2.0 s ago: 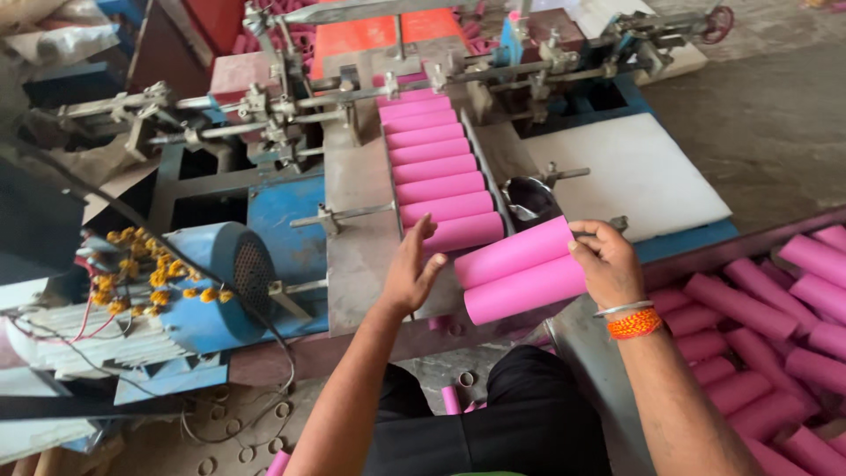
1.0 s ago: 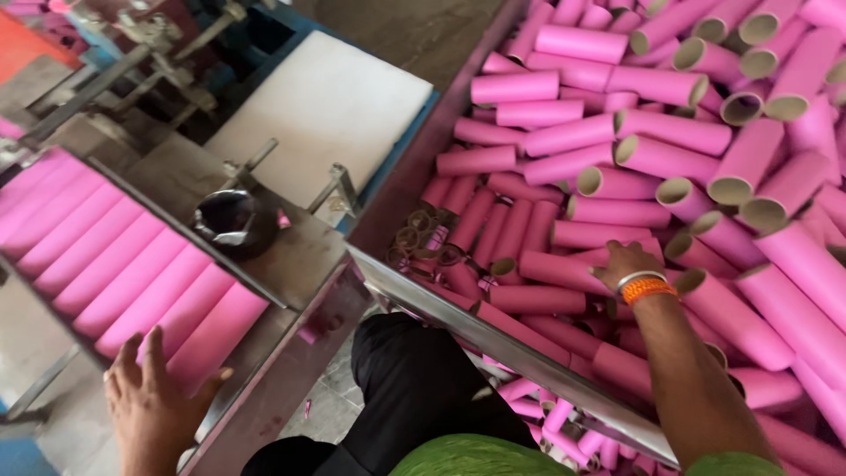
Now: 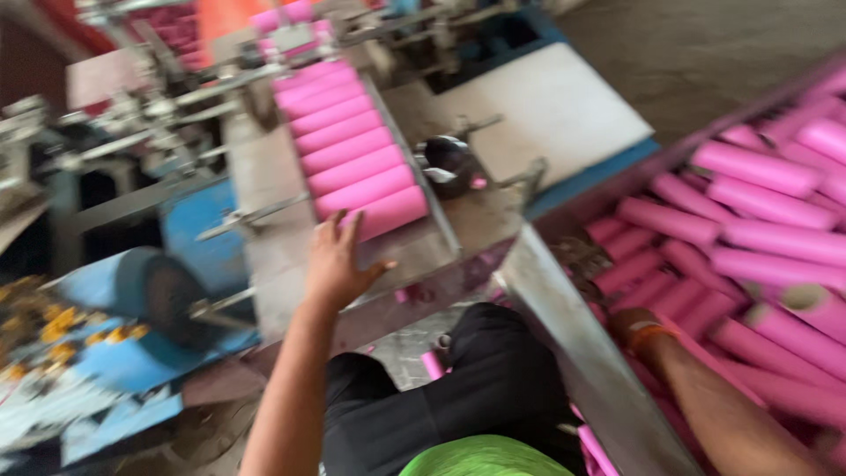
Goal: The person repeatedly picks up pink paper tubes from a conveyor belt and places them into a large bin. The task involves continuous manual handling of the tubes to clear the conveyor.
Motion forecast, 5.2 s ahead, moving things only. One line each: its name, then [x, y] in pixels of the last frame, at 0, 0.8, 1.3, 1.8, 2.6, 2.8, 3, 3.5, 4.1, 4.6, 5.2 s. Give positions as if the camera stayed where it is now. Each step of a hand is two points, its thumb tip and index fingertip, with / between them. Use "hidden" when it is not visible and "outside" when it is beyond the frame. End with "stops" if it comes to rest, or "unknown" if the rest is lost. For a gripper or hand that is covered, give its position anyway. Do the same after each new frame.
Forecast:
pair of pink paper tubes: [374, 202] [362, 204] [354, 146] stops
pair of pink paper tubes: [652, 293] [498, 206] [404, 231] [381, 226] [374, 196] [366, 199] [368, 196] [370, 198] [353, 181] [352, 157] [352, 157]
pair of pink paper tubes: hidden hidden hidden hidden hidden hidden hidden hidden [678, 344] [436, 228] [379, 221]
left hand: [390, 264]/[356, 210] [387, 250]/[352, 204] [402, 278]/[374, 213] [392, 269]/[366, 207] [388, 259]/[362, 200] [385, 262]/[355, 205] [386, 260]/[356, 205] [390, 257]/[358, 204] [391, 260]/[356, 208] [414, 270]/[381, 190] [397, 268]/[373, 204]
right hand: [610, 333]/[613, 332] [545, 173]/[543, 143] [455, 195]/[457, 187] [654, 349]/[654, 321] [616, 302]/[616, 305] [589, 332]/[585, 330] [604, 342]/[594, 330] [635, 353]/[615, 341] [670, 293]/[655, 285] [471, 190]/[469, 176] [708, 307]/[731, 290]

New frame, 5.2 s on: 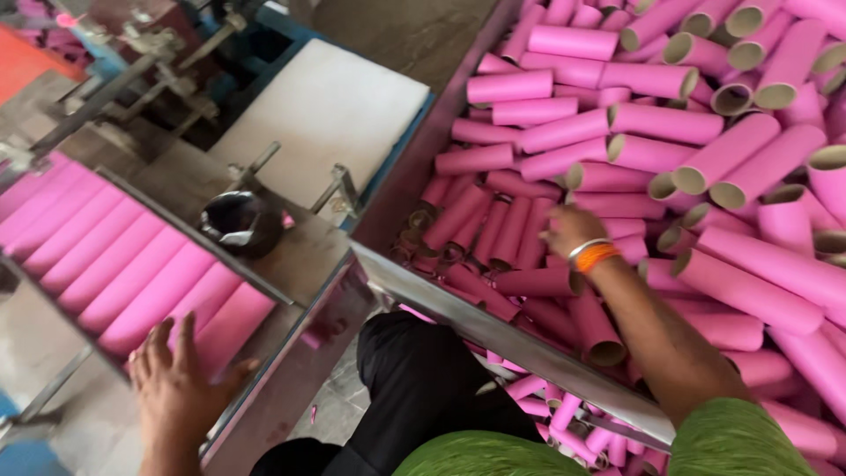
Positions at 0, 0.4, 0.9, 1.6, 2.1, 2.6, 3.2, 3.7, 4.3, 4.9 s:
pair of pink paper tubes: [209, 321] [189, 303] [190, 307] [178, 302] [156, 291] [126, 261] stops
pair of pink paper tubes: [605, 238] [605, 238] [614, 242] [588, 229] [301, 262] [221, 323] [188, 304] [185, 297] [190, 293] [161, 278]
left hand: [252, 360]/[184, 312] [251, 356]/[188, 324] [248, 359]/[190, 329] [254, 358]/[193, 322] [233, 353]/[159, 323] [264, 360]/[189, 313] [238, 357]/[170, 315] stops
right hand: [539, 233]/[547, 211] [617, 243]/[643, 212] [614, 237]/[654, 217] [598, 213]/[594, 192] [357, 192]/[345, 168] [260, 264]/[256, 253] [518, 264]/[515, 238] [493, 264]/[510, 223] [510, 228]/[524, 201] [515, 223]/[515, 207]

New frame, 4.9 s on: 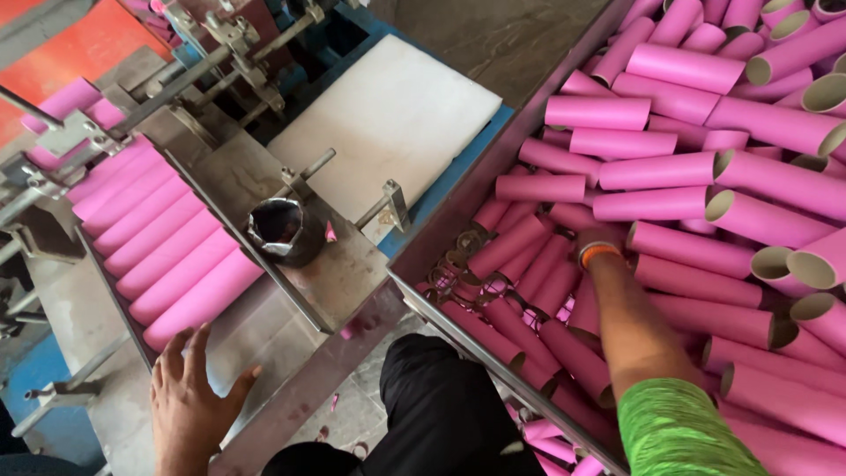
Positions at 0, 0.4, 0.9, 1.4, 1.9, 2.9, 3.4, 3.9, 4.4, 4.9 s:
pair of pink paper tubes: [193, 287] [185, 293] [135, 296] stops
pair of pink paper tubes: [586, 301] [548, 288] [318, 290] [252, 315] [215, 313] [182, 301] [171, 276] stops
pair of pink paper tubes: hidden hidden hidden hidden [690, 265] [428, 228] [265, 325] [217, 314] [205, 307] [235, 303]
pair of pink paper tubes: hidden hidden hidden hidden hidden hidden hidden hidden [571, 344] [603, 308]
left hand: [254, 370]/[201, 326] [252, 366]/[195, 328] [235, 390]/[156, 339] [259, 373]/[202, 325] [240, 364]/[181, 329] [230, 364]/[174, 331] [271, 378]/[213, 326] [244, 377]/[193, 335] [239, 370]/[192, 340] [262, 368]/[215, 327]
right hand: [565, 255]/[568, 237] [532, 253]/[535, 255] [333, 255]/[322, 231] [365, 276]/[369, 265] [622, 263]/[628, 231] [476, 217]/[459, 204] [330, 272]/[320, 271] [588, 354]/[572, 320] [573, 332]/[582, 328] [642, 293]/[620, 287]

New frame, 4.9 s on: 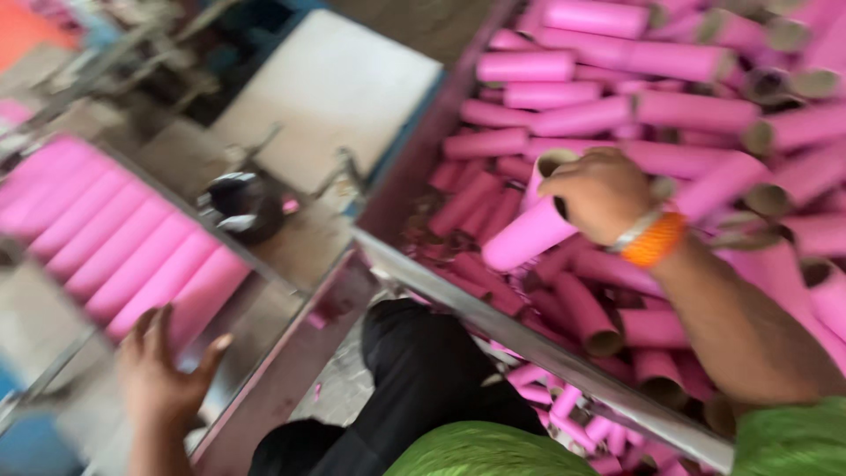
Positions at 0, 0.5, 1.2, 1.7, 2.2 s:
pair of pink paper tubes: [182, 288] [150, 264] stops
pair of pink paper tubes: [534, 218] [238, 295] [195, 316] [191, 307] [186, 299]
pair of pink paper tubes: hidden hidden [608, 251] [633, 269] [629, 263]
left hand: [224, 342]/[165, 309] [207, 354]/[136, 306] [219, 350]/[157, 313] unknown
right hand: [563, 198]/[545, 197] [282, 239]/[254, 232] [609, 232]/[619, 205] [681, 273]/[701, 237] [675, 249]/[695, 233]

